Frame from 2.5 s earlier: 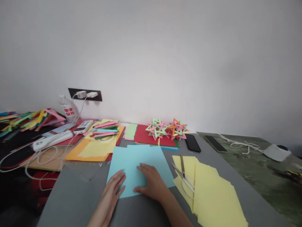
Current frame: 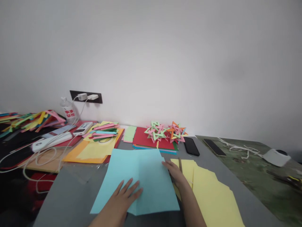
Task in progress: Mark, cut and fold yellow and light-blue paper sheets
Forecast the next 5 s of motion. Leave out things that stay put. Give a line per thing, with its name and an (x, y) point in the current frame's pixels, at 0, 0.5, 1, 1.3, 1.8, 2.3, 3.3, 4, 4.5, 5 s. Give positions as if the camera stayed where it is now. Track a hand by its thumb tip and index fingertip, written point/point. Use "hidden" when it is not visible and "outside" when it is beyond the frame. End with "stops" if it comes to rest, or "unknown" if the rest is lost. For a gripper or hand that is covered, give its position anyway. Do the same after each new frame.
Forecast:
left hand: (122, 215)/(144, 190) (136, 164)/(141, 156) (136, 165)/(141, 158) (136, 166)/(141, 158) (137, 166)/(141, 158) (137, 166)/(141, 158) (137, 167)/(140, 162) stops
right hand: (165, 162)/(164, 163) (165, 165)/(167, 170) (165, 168)/(168, 173) (165, 166)/(168, 171) (166, 167)/(169, 171) (166, 169)/(169, 173) (165, 167)/(170, 173) (165, 167)/(170, 174) (165, 171)/(170, 176) (165, 171)/(170, 176)

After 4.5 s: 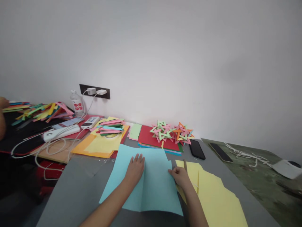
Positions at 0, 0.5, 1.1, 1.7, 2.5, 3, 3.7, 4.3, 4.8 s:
light-blue creased paper sheet: (144, 178) (144, 178) (143, 179) (143, 178) (143, 179) (145, 174) stops
right hand: (170, 171)/(175, 176) (170, 171)/(175, 176) (168, 174)/(176, 179) (169, 174)/(177, 181) (169, 176)/(178, 187) (171, 169)/(178, 175) (171, 171)/(179, 177) (171, 174)/(181, 183) (172, 175)/(181, 185)

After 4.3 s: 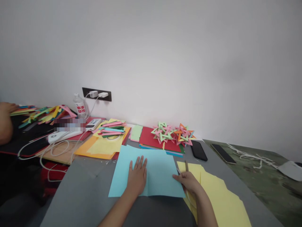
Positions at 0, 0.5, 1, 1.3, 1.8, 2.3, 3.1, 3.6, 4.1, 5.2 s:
light-blue creased paper sheet: (147, 173) (147, 173) (145, 173) (145, 173) (144, 174) (142, 174) (131, 172) (134, 172) (132, 171) (135, 172)
light-blue half sheet of paper: hidden hidden hidden hidden hidden hidden (167, 175) (172, 165) (144, 171) (141, 172)
right hand: (173, 175)/(182, 184) (173, 176)/(183, 186) (174, 180)/(185, 189) (175, 180)/(186, 189) (175, 180)/(186, 193) (177, 192)/(186, 193) (180, 192)/(190, 195) (184, 172)/(186, 179) (155, 176)/(156, 172) (150, 175)/(153, 167)

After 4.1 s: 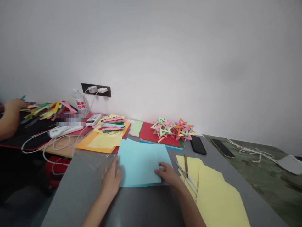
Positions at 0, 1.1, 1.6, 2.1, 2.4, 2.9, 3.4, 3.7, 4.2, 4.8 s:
light-blue creased paper sheet: (131, 164) (135, 165) (196, 181) (209, 188) (219, 192) stops
light-blue half sheet of paper: (143, 164) (140, 165) (198, 182) (210, 188) (219, 192) stops
light-blue full paper sheet: (163, 158) (163, 158) (163, 158) (145, 164) (136, 163) (139, 164) (142, 164) (142, 164) stops
stack of light-blue paper: (163, 159) (163, 159) (163, 159) (145, 165) (136, 164) (140, 165) (142, 166) (143, 166) (147, 165) (146, 166)
left hand: (118, 166)/(118, 157) (124, 172)/(123, 159) (116, 174)/(112, 164) (118, 172)/(118, 165) (105, 171)/(104, 167) (111, 169)/(111, 166) (117, 170)/(114, 164) (125, 174)/(117, 165) (127, 181)/(125, 167) (128, 183)/(127, 169)
right hand: (154, 169)/(155, 165) (149, 168)/(152, 160) (210, 186)/(210, 187) unknown

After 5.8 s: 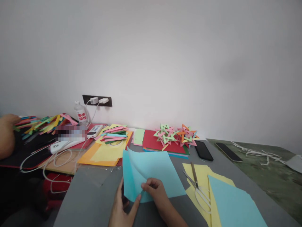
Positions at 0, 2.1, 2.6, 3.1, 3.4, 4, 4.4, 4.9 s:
light-blue full paper sheet: (151, 175) hidden (153, 183) (155, 185) (155, 189) (162, 191) stops
stack of light-blue paper: (151, 178) (132, 172) stops

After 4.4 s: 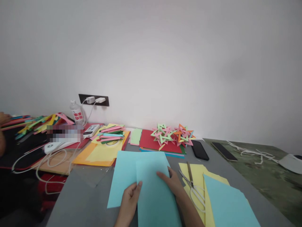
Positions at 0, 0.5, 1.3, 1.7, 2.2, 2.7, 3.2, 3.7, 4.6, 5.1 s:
left hand: (143, 183)/(143, 194) (141, 183)/(143, 180) (140, 183)/(139, 180) (139, 183)/(138, 180) (139, 182)/(137, 180) (139, 183)/(139, 181) (139, 184)/(139, 182) (143, 185)/(143, 183) stops
right hand: (158, 172)/(159, 168) (158, 173)/(159, 171) (159, 174)/(158, 171) (159, 173)/(158, 171) (165, 170)/(165, 176) (167, 167)/(165, 169) (168, 165)/(167, 165) (171, 163)/(169, 164) (166, 166)/(164, 172) (165, 166)/(164, 170)

